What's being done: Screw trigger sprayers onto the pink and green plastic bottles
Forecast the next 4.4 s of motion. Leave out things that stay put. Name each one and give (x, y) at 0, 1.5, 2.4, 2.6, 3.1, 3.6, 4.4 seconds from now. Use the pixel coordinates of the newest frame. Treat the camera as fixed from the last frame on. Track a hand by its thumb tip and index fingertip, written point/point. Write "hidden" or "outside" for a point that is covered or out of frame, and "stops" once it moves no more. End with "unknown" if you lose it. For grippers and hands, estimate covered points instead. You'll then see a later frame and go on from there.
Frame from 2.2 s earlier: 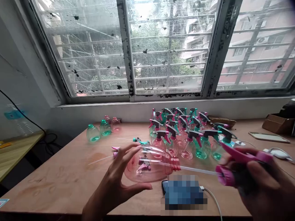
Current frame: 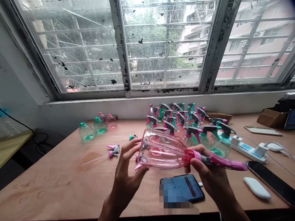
pink plastic bottle: (163, 150) (159, 151) (161, 157) (159, 159) (159, 154) stops
pink and grey trigger sprayer: (217, 161) (207, 160) (213, 163) (220, 179) (219, 176) (213, 169) (219, 174)
left hand: (150, 165)/(142, 146) (152, 166)/(140, 144) (143, 166)/(138, 156) (149, 181)/(138, 155) (148, 172)/(139, 151) (152, 169)/(140, 147) (145, 170)/(138, 145)
right hand: (187, 161)/(186, 157) (180, 159)/(180, 158) (186, 162)/(183, 159) (182, 166)/(186, 160) (181, 167)/(185, 160) (180, 164)/(183, 157) (184, 168)/(185, 161)

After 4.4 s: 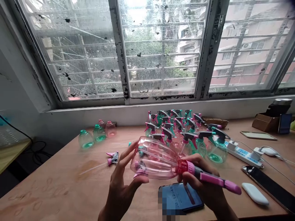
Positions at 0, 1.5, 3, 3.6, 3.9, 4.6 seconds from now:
pink plastic bottle: (156, 158) (155, 163) (154, 173) (155, 168) (157, 168) (155, 171)
pink and grey trigger sprayer: (212, 178) (210, 179) (205, 174) (208, 171) (208, 171) (205, 173)
left hand: (144, 175)/(136, 152) (145, 180)/(137, 159) (153, 195)/(138, 147) (150, 185)/(131, 146) (154, 186)/(137, 145) (154, 191)/(132, 145)

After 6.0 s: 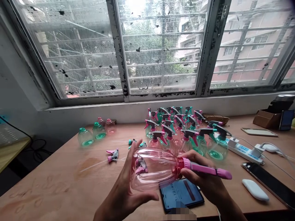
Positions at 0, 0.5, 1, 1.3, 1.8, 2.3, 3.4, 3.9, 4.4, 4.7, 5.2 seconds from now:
pink and grey trigger sprayer: (206, 169) (209, 169) (210, 169) (211, 166) (210, 165) (211, 166) (210, 166) (206, 161) (206, 162) (206, 167) (209, 169)
left hand: (155, 195)/(134, 143) (157, 193)/(136, 143) (154, 191)/(138, 144) (150, 179)/(133, 143) (148, 182)/(130, 145) (148, 183)/(130, 145) (152, 187)/(134, 145) (153, 186)/(135, 144) (151, 188)/(134, 144) (151, 185)/(132, 143) (156, 196)/(132, 142)
right hand: (175, 167)/(179, 164) (179, 166)/(181, 164) (181, 165)/(182, 162) (181, 165)/(181, 161) (182, 162)/(182, 160) (182, 164)/(182, 161) (182, 164)/(182, 161) (180, 162)/(179, 161) (179, 162)/(179, 160) (179, 167)/(180, 163) (181, 171)/(181, 166)

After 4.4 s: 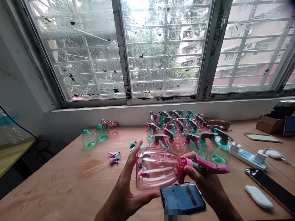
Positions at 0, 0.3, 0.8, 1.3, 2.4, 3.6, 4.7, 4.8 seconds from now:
pink and grey trigger sprayer: (207, 166) (207, 170) (210, 172) (207, 174) (205, 168) (207, 171) (210, 177) (211, 177)
left hand: (154, 190)/(137, 146) (153, 187)/(135, 145) (158, 198)/(136, 145) (156, 205)/(136, 145) (147, 181)/(135, 147) (160, 198)/(139, 144) (158, 190)/(140, 145) (157, 190)/(141, 146)
right hand: (181, 165)/(181, 163) (181, 170)/(181, 167) (183, 173)/(183, 169) (180, 174)/(180, 170) (180, 170)/(181, 168) (180, 171)/(181, 168) (179, 172)/(182, 163) (179, 174)/(181, 163)

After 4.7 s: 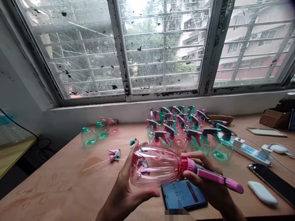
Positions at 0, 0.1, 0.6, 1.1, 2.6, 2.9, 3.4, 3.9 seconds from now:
pink plastic bottle: (156, 166) (156, 165) (159, 166) (157, 169) (153, 162) (160, 160) (155, 160) (158, 165)
pink and grey trigger sprayer: (212, 176) (214, 176) (216, 173) (213, 168) (196, 158) (196, 155) (201, 165) (200, 163)
left hand: (157, 190)/(139, 143) (156, 189)/(140, 143) (155, 182)/(137, 142) (153, 185)/(130, 145) (150, 190)/(135, 152) (144, 176)/(140, 157) (145, 182)/(138, 145) (160, 188)/(146, 153)
right hand: (180, 171)/(182, 161) (179, 173)/(182, 161) (184, 170)/(184, 164) (183, 172)/(183, 166) (178, 160)/(179, 177) (183, 153)/(180, 172) (176, 163)/(177, 170) (176, 158)/(178, 164)

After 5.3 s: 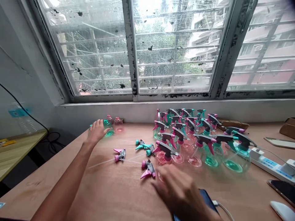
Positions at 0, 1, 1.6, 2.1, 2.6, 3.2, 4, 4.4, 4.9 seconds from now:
green plastic bottle: (107, 128) (109, 139) (98, 151) (140, 181) (145, 183) (165, 175) (167, 170) (162, 175) (162, 182)
green and grey trigger sprayer: (149, 150) hidden (138, 189) (178, 208) outside (213, 190) (220, 190) (216, 192) (215, 192)
left hand: (109, 125)/(107, 121) (114, 138)/(111, 134) (104, 163)/(82, 137) (144, 202)/(138, 163) (146, 211)/(136, 166) (162, 196)/(147, 149) (166, 193)/(147, 145) (163, 208)/(145, 146) (156, 202)/(141, 152)

